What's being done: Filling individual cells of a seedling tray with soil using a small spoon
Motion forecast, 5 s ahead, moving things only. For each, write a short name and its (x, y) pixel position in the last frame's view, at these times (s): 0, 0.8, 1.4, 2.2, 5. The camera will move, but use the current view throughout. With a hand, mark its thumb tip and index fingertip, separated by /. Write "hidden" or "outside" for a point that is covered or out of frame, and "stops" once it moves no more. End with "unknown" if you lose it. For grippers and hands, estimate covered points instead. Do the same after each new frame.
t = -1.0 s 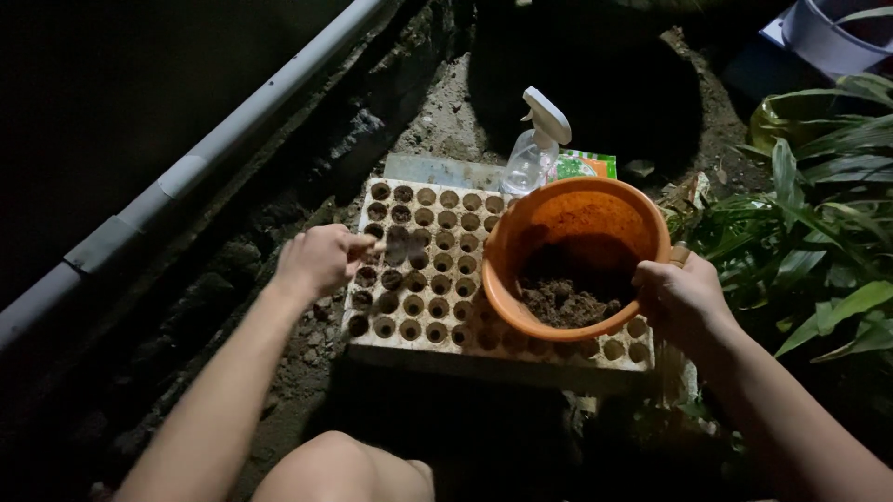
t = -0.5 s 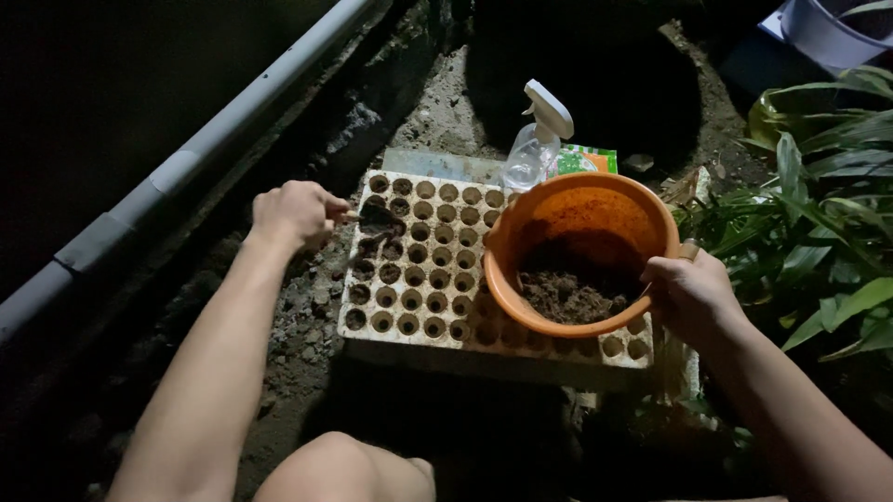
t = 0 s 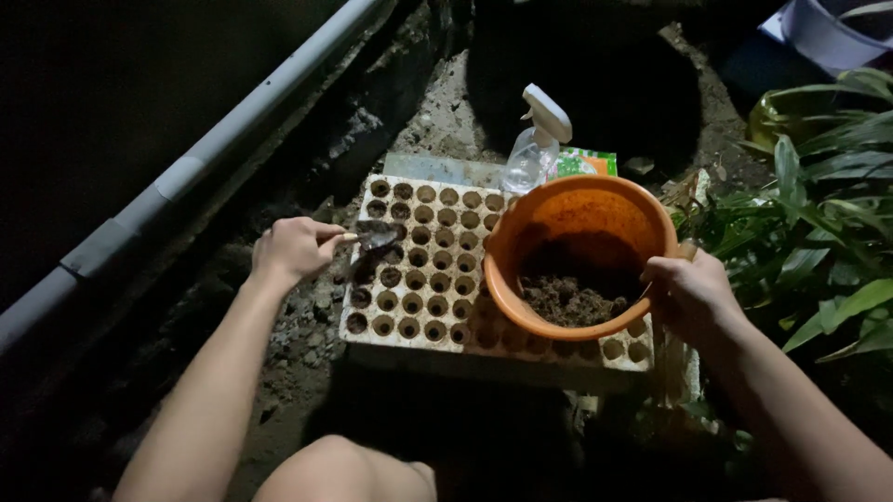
small wooden-handled trowel: (356, 237) (360, 246) (349, 247) (408, 304) (418, 302)
left hand: (341, 237)/(343, 233) (358, 256)/(361, 258) (340, 255)/(345, 257) (399, 310)/(388, 308) unknown
right hand: (645, 270)/(651, 267) (635, 268)/(651, 268) (630, 268)/(641, 263) (635, 261)/(642, 254) (625, 275)/(637, 265)

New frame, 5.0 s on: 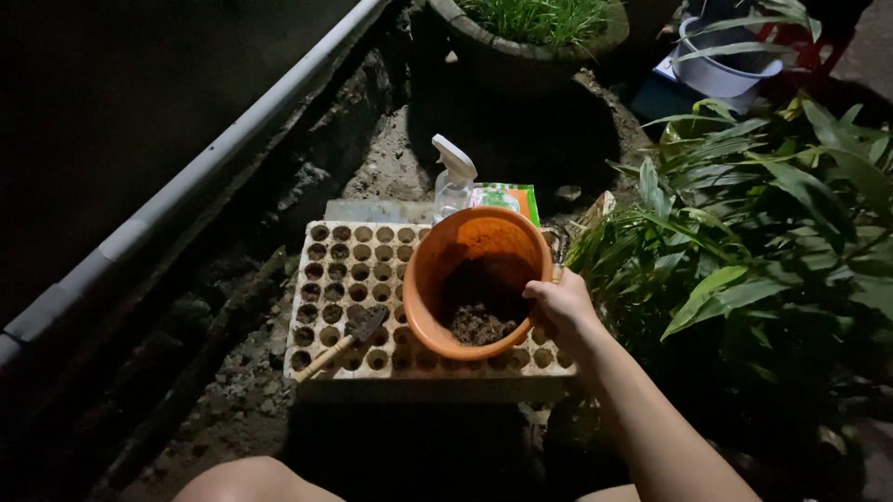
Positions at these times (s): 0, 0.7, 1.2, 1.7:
wooden-handled mini garden tool with thin metal head: (557, 273) (581, 373) (540, 348) (536, 338)
right hand: (525, 296)/(536, 287) (549, 338)/(553, 329) (520, 317)/(544, 315) (516, 308)/(539, 301)

